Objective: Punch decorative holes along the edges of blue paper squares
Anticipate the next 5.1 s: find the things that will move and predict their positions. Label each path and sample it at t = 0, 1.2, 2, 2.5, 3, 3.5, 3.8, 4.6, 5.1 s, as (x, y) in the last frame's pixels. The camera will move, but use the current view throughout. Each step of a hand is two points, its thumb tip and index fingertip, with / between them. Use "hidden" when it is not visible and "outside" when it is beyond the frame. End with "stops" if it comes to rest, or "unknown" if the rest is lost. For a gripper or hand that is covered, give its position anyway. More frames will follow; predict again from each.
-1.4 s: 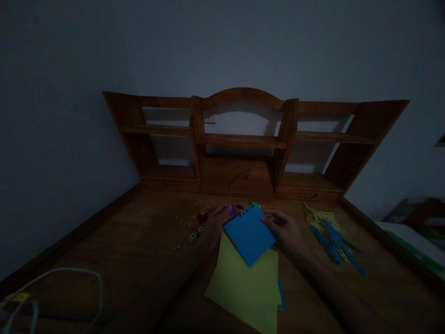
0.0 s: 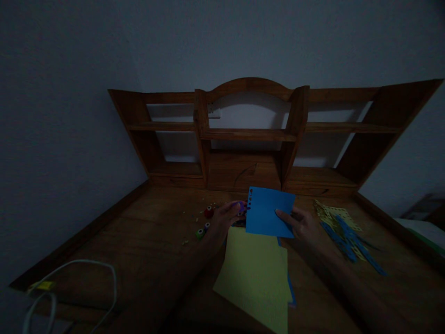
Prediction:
purple craft punch: (239, 208) (244, 215) (246, 217) (244, 218) (245, 218) (248, 220) (249, 221) (246, 217) (244, 216)
left hand: (240, 205)/(245, 204) (251, 217)/(252, 211) (254, 223)/(253, 218) (252, 222)/(249, 219) (253, 223)/(251, 220) (255, 226)/(254, 222) (256, 226)/(254, 223) (253, 221)/(251, 219) (253, 221)/(250, 219)

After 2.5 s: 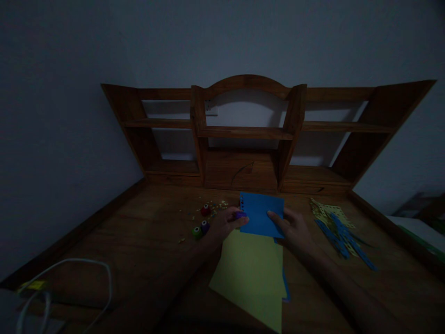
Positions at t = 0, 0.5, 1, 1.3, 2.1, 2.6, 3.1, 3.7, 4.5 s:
blue paper square: (261, 215) (262, 214) (269, 209) (268, 209) (263, 215) (261, 214) (263, 214) (263, 213) (269, 207)
purple craft punch: (240, 216) (241, 216) (244, 218) (245, 218) (242, 215) (240, 214) (242, 214) (241, 214) (237, 208)
left hand: (248, 220)/(245, 217) (249, 221)/(247, 218) (251, 223)/(250, 220) (252, 223)/(250, 221) (249, 219)/(247, 217) (249, 219)/(246, 217) (249, 219)/(246, 215) (249, 218)/(246, 216) (240, 206)/(240, 205)
right hand: (270, 212)/(268, 216) (271, 212)/(269, 215) (278, 206)/(275, 211) (278, 207)/(274, 210) (272, 211)/(270, 217) (271, 211)/(269, 215) (272, 210)/(270, 215) (272, 210)/(270, 214) (279, 206)/(275, 206)

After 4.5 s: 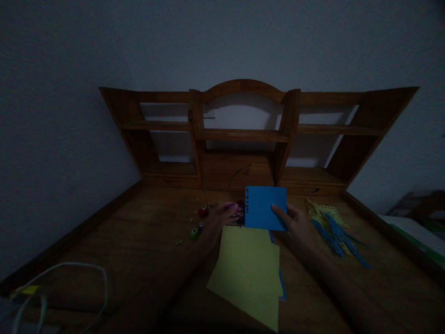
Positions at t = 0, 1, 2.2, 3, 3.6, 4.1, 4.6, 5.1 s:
purple craft punch: (234, 209) hidden (239, 213) (240, 214) (239, 214) (240, 214) (241, 216) (220, 201)

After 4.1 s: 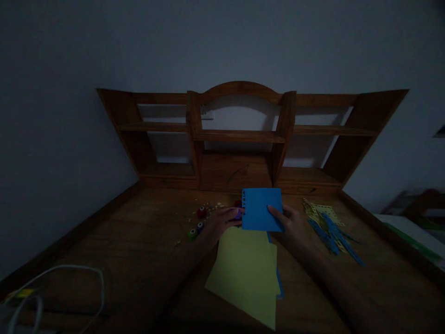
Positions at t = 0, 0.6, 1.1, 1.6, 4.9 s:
blue paper square: (262, 210) (262, 209) (265, 206) (270, 202) (271, 202)
purple craft punch: (238, 214) (239, 216) (218, 202) hidden hidden
left hand: (238, 210)/(244, 211) (240, 214)/(245, 213) (227, 202)/(227, 201) unknown
right hand: (271, 207)/(268, 210) (271, 208)/(269, 210) (275, 204)/(272, 205) (280, 202)/(277, 203) (280, 201)/(275, 201)

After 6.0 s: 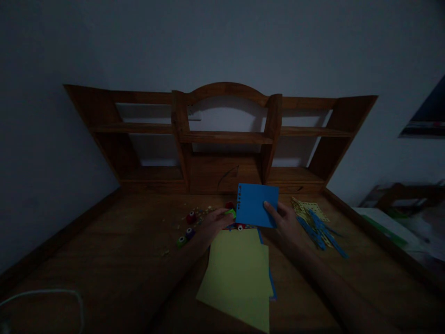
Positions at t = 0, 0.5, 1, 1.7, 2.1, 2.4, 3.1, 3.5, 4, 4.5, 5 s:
blue paper square: (257, 205) (252, 210) (252, 210) (252, 211) (251, 211) (251, 211) (251, 211) (249, 212) (253, 207) stops
left hand: (233, 215)/(234, 213) (237, 220)/(235, 217) (241, 225)/(238, 220) (239, 224)/(237, 219) (239, 224)/(238, 220) (238, 223)/(239, 219) (239, 223)/(238, 219) (239, 223)/(237, 222) (237, 219)/(236, 215) (233, 213)/(233, 214) (237, 220)/(237, 217)
right hand: (267, 204)/(264, 208) (261, 208)/(260, 213) (261, 208)/(260, 213) (261, 208)/(260, 214) (260, 209)/(258, 215) (260, 209)/(259, 215) (260, 210)/(258, 215) (258, 210)/(256, 214) (260, 209)/(258, 216) stops

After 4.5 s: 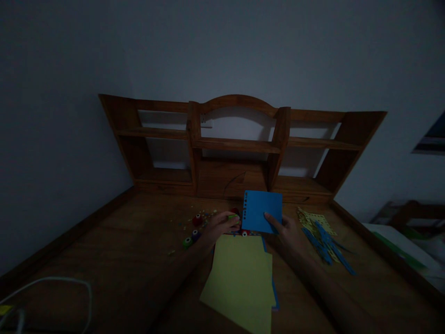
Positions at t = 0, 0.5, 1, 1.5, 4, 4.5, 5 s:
lime green craft punch: (233, 218) (236, 221) (237, 222) (237, 223) (239, 228) (238, 227) (235, 224)
left hand: (239, 218)/(239, 219) (242, 225)/(243, 223) (239, 220)/(240, 221) (239, 221)/(241, 221) (246, 235)/(242, 231) (245, 233)/(241, 229) (243, 229)/(239, 227)

